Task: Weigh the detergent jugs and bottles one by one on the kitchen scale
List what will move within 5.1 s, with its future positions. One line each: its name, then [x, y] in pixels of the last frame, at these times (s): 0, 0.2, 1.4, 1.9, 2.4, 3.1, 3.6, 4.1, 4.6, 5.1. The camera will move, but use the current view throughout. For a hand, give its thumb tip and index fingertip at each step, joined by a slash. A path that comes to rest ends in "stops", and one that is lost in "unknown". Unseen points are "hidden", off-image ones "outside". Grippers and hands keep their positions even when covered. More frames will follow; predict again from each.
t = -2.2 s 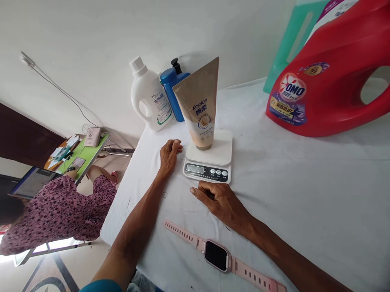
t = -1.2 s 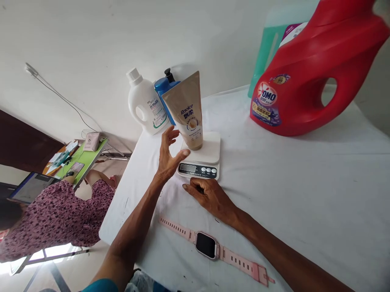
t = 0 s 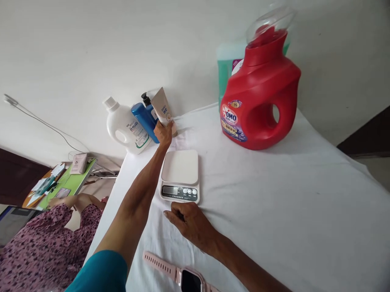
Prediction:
red OMO detergent jug: [260, 96] [260, 96] hidden hidden [239, 113] [158, 127] [162, 137] stops

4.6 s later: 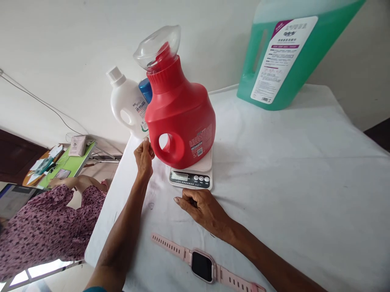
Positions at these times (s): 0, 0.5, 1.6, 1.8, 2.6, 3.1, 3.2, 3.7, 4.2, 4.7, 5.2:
left hand: [148, 136]/[147, 152] [156, 145]/[153, 158] [160, 151]/[156, 159] [161, 152]/[156, 159] stops

